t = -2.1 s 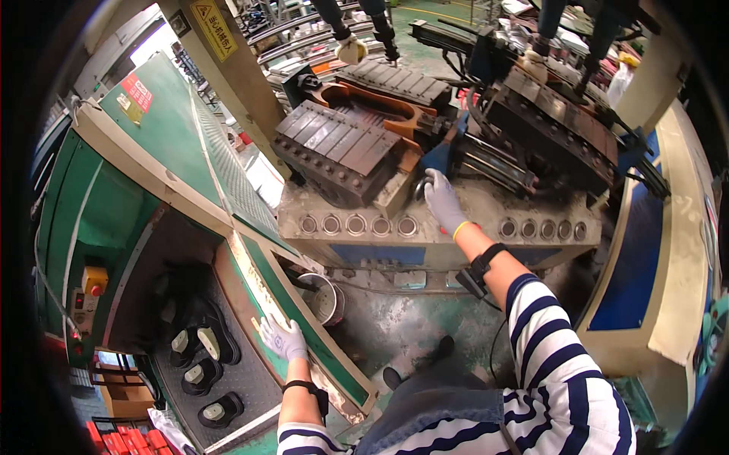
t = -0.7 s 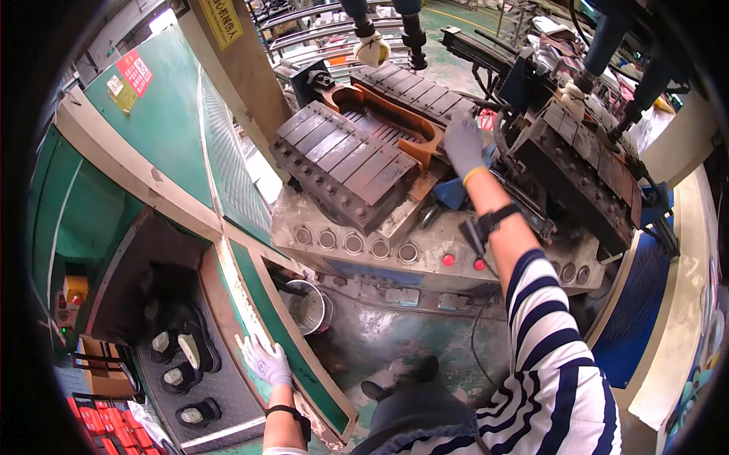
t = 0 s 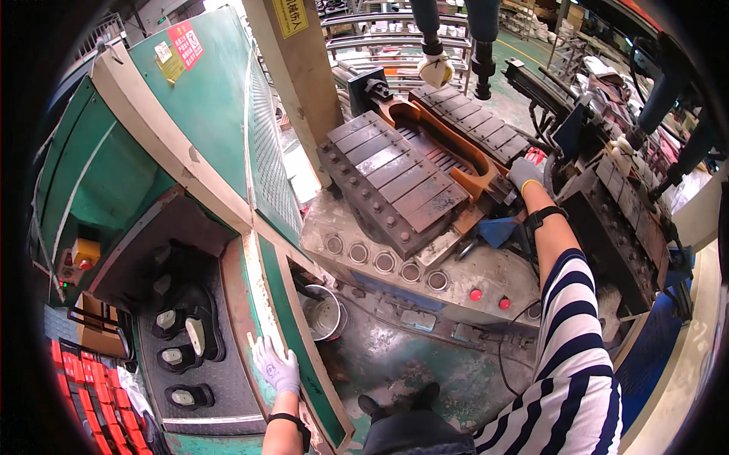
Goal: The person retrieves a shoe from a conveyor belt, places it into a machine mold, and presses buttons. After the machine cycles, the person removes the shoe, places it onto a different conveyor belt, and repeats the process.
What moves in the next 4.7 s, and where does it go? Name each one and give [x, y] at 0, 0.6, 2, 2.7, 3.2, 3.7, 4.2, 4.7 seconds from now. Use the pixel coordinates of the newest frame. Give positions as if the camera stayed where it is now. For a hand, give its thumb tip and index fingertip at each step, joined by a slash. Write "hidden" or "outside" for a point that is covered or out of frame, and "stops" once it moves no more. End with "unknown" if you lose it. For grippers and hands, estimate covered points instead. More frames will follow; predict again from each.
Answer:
black shoe on a pale green last: hidden hidden hidden hidden hidden outside outside [485, 412]
left hand: [290, 353]/[267, 337] [289, 355]/[266, 337] [488, 430]/[490, 430] outside outside outside outside [487, 391]/[486, 359]
right hand: [513, 172]/[517, 169] [510, 171]/[513, 169] outside outside outside outside outside [521, 422]/[504, 409]

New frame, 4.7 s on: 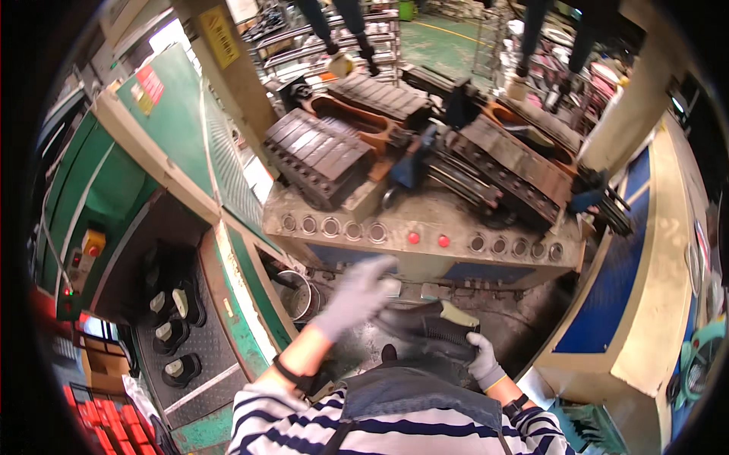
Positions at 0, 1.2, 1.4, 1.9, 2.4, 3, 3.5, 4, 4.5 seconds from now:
black shoe on a pale green last: [427, 328] [335, 119] [339, 118] [337, 116] [336, 109] [334, 99] stops
black shoe on a pale green last: [533, 136] [533, 136] [533, 136] [533, 136] [533, 136] [533, 136] [533, 136] [533, 136] [508, 132]
left hand: [397, 285]/[391, 260] [238, 304]/[230, 300] [239, 301]/[232, 298] [240, 301]/[232, 297] [242, 290]/[231, 287] [244, 292]/[231, 288] [244, 293]/[230, 288] [270, 269]/[262, 260] [329, 306]/[321, 297]
right hand: [471, 336]/[452, 328] [350, 131]/[359, 114] [356, 136]/[363, 119] [354, 132]/[361, 112] [390, 273]/[392, 271] [479, 356]/[477, 353] [479, 362]/[478, 358] [562, 203]/[566, 198] [520, 150]/[526, 132]

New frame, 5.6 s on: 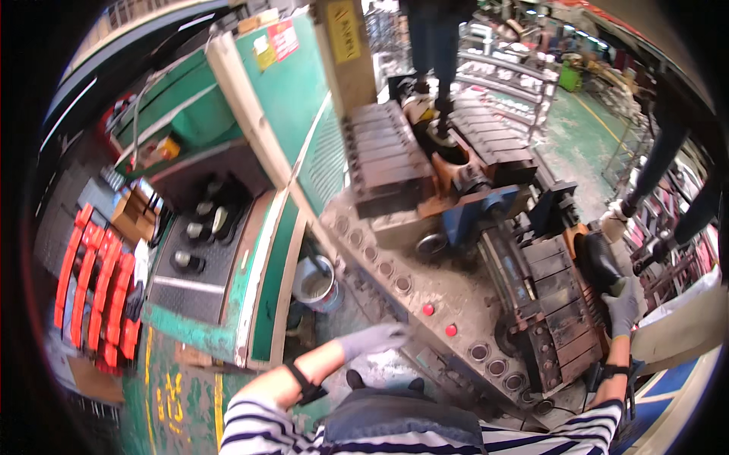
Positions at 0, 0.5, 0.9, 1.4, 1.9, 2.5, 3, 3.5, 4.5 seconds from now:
black shoe on a pale green last: [599, 262] [547, 293] [226, 294] [182, 282] hidden hidden hidden hidden hidden
left hand: [404, 343]/[408, 335] [504, 343]/[520, 296] [214, 287]/[237, 282] [163, 279]/[176, 279] [171, 259]/[170, 266] outside outside outside outside
right hand: [608, 295]/[626, 279] [558, 339]/[599, 313] [278, 356]/[284, 330] [279, 375]/[281, 360] outside outside outside outside outside

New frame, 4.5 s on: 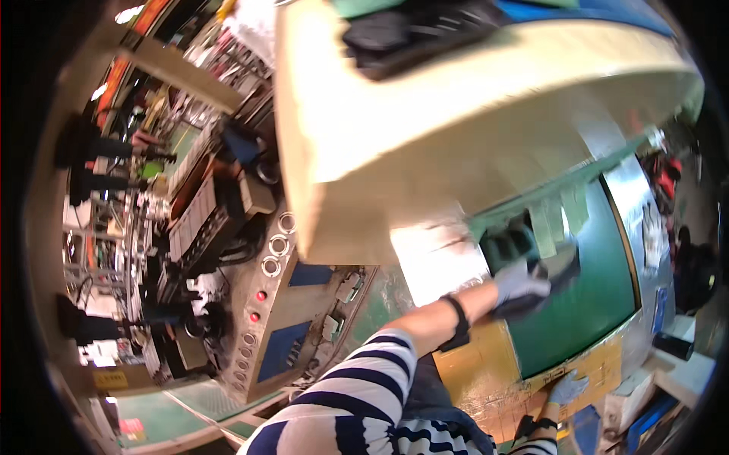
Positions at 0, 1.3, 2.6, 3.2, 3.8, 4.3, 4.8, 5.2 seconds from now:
black shoe on a pale green last: [538, 284] [150, 211] [167, 217] [167, 217] [133, 247] stops
left hand: [527, 275]/[522, 255] [274, 404]/[277, 401] [307, 382]/[314, 382] [313, 388]/[319, 387] [249, 421]/[245, 424] outside outside outside
right hand: [571, 362]/[584, 365] [157, 189]/[161, 177] [183, 200]/[174, 193] [182, 201]/[174, 194] [148, 234]/[154, 234] [387, 287]/[383, 283] [349, 311]/[359, 308] [337, 308]/[344, 304]

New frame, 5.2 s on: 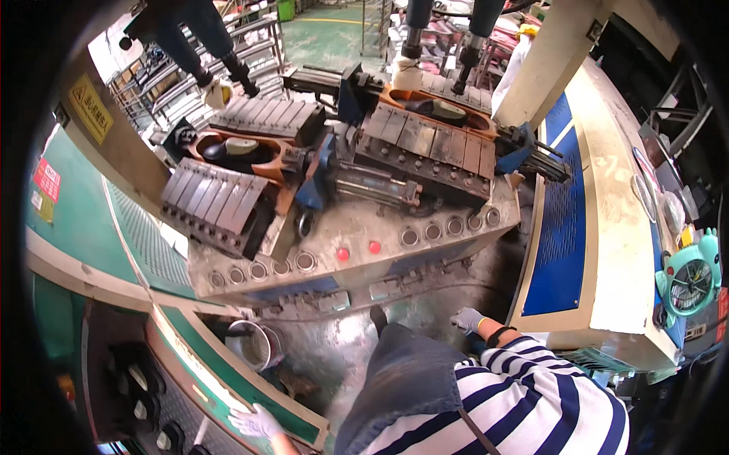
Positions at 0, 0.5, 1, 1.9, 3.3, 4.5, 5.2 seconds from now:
black shoe on a pale green last: [237, 149] [237, 149] [237, 149] [226, 150] [198, 428] hidden hidden
left hand: [253, 407]/[227, 409] [220, 381]/[194, 388] [223, 379]/[195, 387] [227, 381]/[198, 391] [173, 427]/[181, 415] [532, 395]/[529, 398] [562, 355]/[559, 339]
right hand: [454, 325]/[455, 326] [339, 277]/[350, 284] [247, 152]/[252, 133] [240, 159]/[247, 134] [326, 435]/[317, 417] [506, 453]/outside outside

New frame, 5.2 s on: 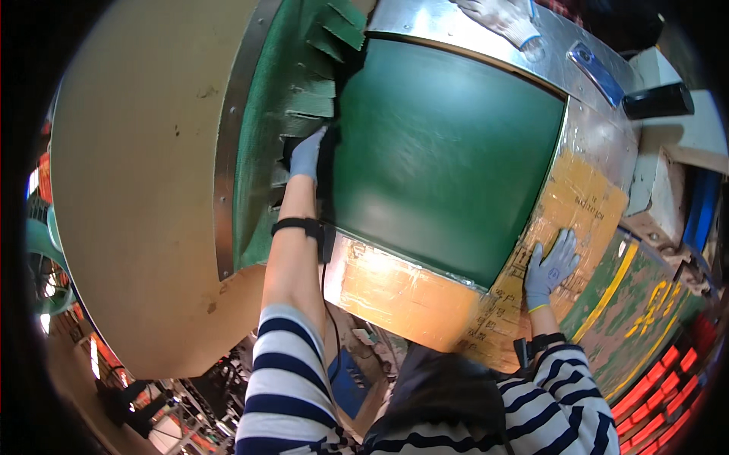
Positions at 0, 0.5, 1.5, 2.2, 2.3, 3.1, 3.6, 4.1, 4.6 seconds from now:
black shoe on a pale green last: [313, 154] [315, 159] [349, 420] outside outside [256, 439] [263, 437] [261, 438] hidden
left hand: [328, 128]/[308, 135] [307, 112]/[312, 117] [326, 451]/[319, 439] [391, 454]/outside stops
right hand: [540, 244]/[566, 229] [537, 236]/[561, 221] [332, 410]/[339, 405] [245, 452]/[244, 449] [245, 452]/[244, 449] [256, 439]/[250, 433] [264, 431]/[253, 428] [262, 431]/[252, 429] [285, 445]/[286, 444]

